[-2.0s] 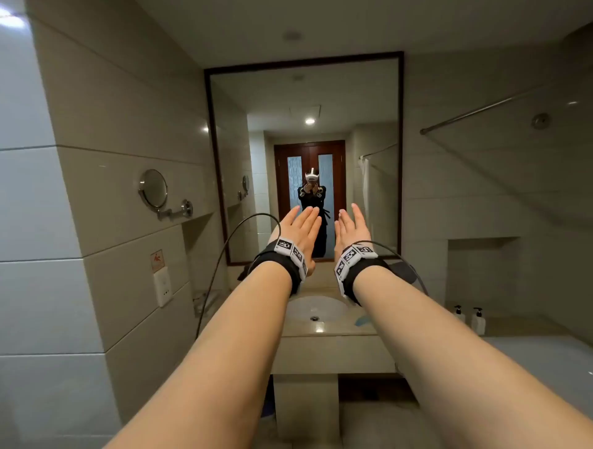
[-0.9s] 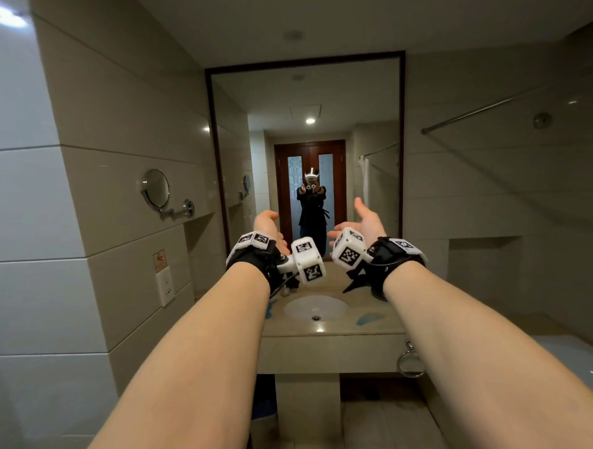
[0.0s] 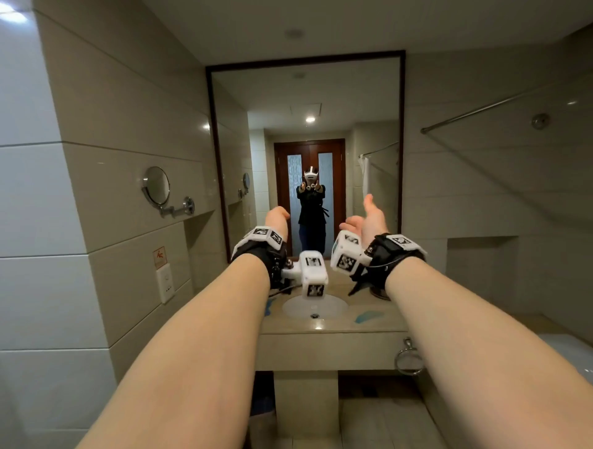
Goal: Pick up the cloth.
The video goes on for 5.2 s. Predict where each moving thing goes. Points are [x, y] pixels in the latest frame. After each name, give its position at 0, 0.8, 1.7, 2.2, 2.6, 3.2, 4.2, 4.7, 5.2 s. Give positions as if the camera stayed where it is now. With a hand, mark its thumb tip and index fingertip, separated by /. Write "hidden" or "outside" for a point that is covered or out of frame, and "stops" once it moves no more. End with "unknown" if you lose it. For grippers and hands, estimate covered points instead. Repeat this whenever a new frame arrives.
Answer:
left hand: [289, 218]/[286, 223] [316, 269]/[314, 230] [294, 242]/[299, 246] [340, 282]/[345, 290] [366, 291]/[369, 300] [370, 281]/[374, 286] [387, 272]/[389, 275] [383, 277]/[384, 279] [386, 285]/[380, 290]
right hand: [364, 195]/[346, 223] [340, 260]/[348, 223] [363, 231]/[359, 248] [392, 282]/[388, 294] [401, 296]/[398, 305] [384, 285]/[380, 291] [400, 279]/[400, 282] [400, 286]/[401, 284] [398, 287]/[400, 290]

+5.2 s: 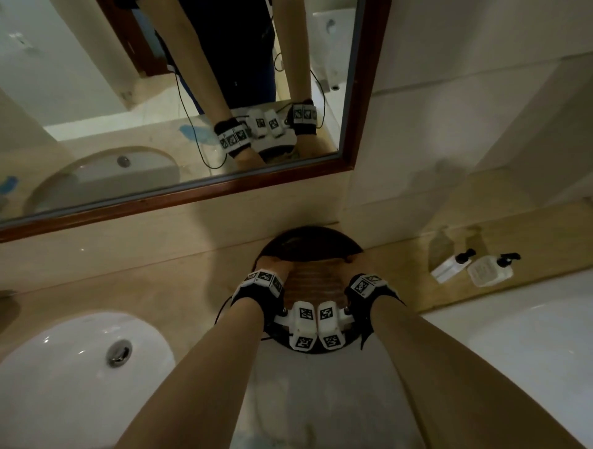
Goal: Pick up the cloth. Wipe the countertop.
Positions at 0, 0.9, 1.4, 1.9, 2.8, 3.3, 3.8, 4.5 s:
brown ribbed cloth: [314, 285] [327, 336] outside outside outside outside outside outside
left hand: [300, 266]/[286, 266] [295, 336]/[293, 331] outside outside outside outside outside outside
right hand: [337, 265]/[340, 265] [354, 333]/[360, 329] outside outside outside outside outside outside

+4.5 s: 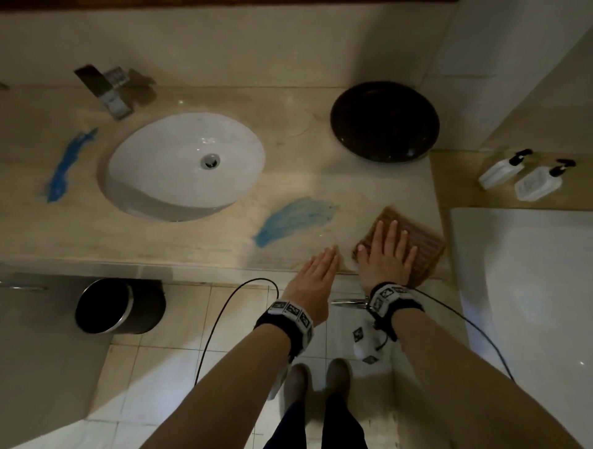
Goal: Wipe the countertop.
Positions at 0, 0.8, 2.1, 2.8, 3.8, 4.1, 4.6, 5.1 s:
brown ribbed cloth: [400, 247] [380, 242] [328, 223] [303, 237] [281, 227] [282, 213] [270, 217] [275, 203]
left hand: [318, 292]/[336, 251] [277, 268]/[276, 228] [242, 249]/[222, 215] [243, 253]/[224, 217] [230, 249]/[224, 217] [227, 246]/[224, 216] [226, 243]/[226, 216] [231, 244]/[221, 213]
right hand: [360, 247]/[380, 224] [334, 251]/[356, 222] [286, 225]/[310, 204] [263, 240]/[286, 217] [236, 231]/[264, 209] [240, 220]/[262, 196] [228, 220]/[253, 201] [237, 208]/[256, 185]

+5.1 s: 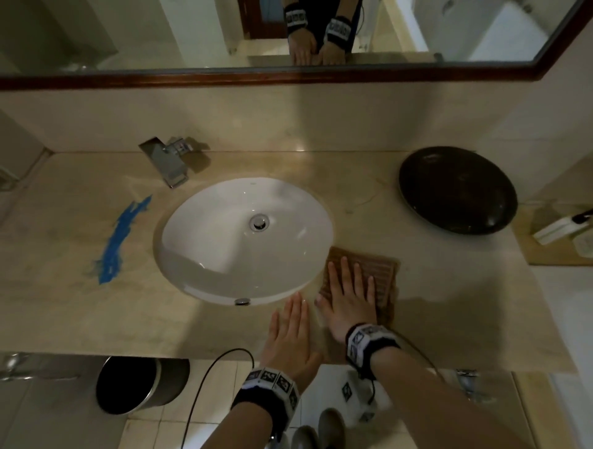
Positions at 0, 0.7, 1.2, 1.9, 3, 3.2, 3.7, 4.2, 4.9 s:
brown ribbed cloth: [360, 285] [371, 283] [387, 278] [391, 299] [357, 304] [356, 296] [352, 319] [377, 309] [363, 301]
left hand: [319, 339]/[303, 299] [322, 349]/[301, 311] [330, 349]/[303, 305] [322, 296]/[324, 271] [331, 274]/[329, 278] [330, 269]/[330, 268] [315, 340]/[324, 310] [311, 334]/[303, 298] [318, 353]/[304, 298]
right hand: [319, 292]/[333, 262] [330, 294]/[343, 263] [346, 285]/[358, 256] [386, 283]/[374, 277] [382, 294]/[386, 291] [387, 284]/[383, 278] [394, 332]/[370, 324] [339, 323]/[345, 289] [319, 302]/[335, 273]

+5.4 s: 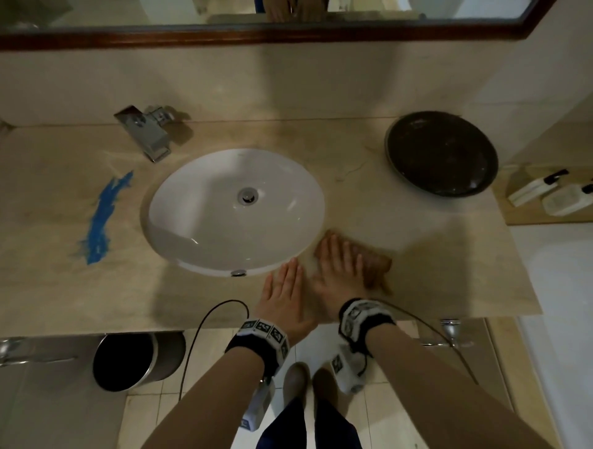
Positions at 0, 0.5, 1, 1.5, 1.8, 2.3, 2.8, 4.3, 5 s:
brown ribbed cloth: [354, 260] [365, 280] [365, 260] [390, 250] [442, 233] [445, 241] [417, 246] [312, 288] [360, 292]
left hand: [318, 314]/[299, 266] [326, 311]/[299, 267] [325, 301]/[301, 264] [361, 293]/[351, 257] [357, 300]/[350, 256] [361, 306]/[351, 256] [338, 312]/[338, 271] [269, 347]/[278, 304] [270, 347]/[280, 303]
right hand: [310, 272]/[325, 241] [335, 307]/[331, 272] [328, 276]/[334, 244] [354, 264]/[358, 234] [397, 226]/[412, 207] [400, 237]/[417, 217] [369, 249]/[387, 225] [286, 302]/[285, 274] [316, 297]/[333, 269]

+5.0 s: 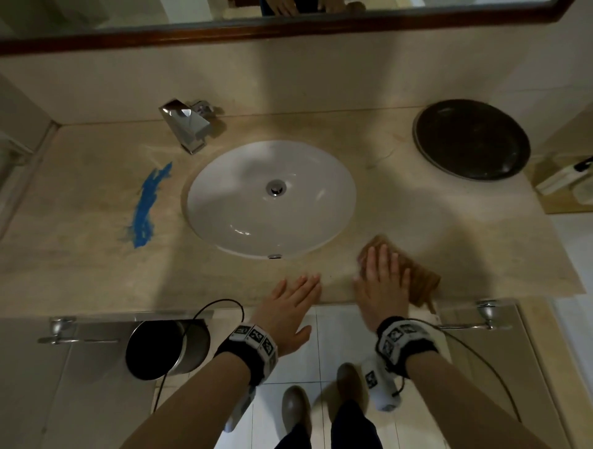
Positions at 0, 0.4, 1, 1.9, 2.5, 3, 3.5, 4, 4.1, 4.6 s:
brown ribbed cloth: [399, 270] [360, 278] [276, 270] [283, 279] [281, 272] [275, 278] [271, 275] [293, 273] [266, 278] [373, 247]
left hand: [312, 323]/[320, 281] [326, 295]/[334, 268] [312, 281]/[296, 248] [313, 294]/[305, 260] [311, 286]/[305, 254] [307, 290]/[299, 259] [303, 287]/[295, 256] [324, 291]/[318, 258] [298, 294]/[288, 259] [409, 268]/[395, 234]
right hand: [357, 275]/[370, 250] [338, 287]/[340, 254] [381, 270]/[386, 246] [349, 269]/[357, 240] [349, 269]/[357, 240] [346, 271]/[357, 241] [346, 270]/[357, 241] [348, 270]/[358, 240] [348, 270]/[358, 241] [400, 246]/[395, 226]

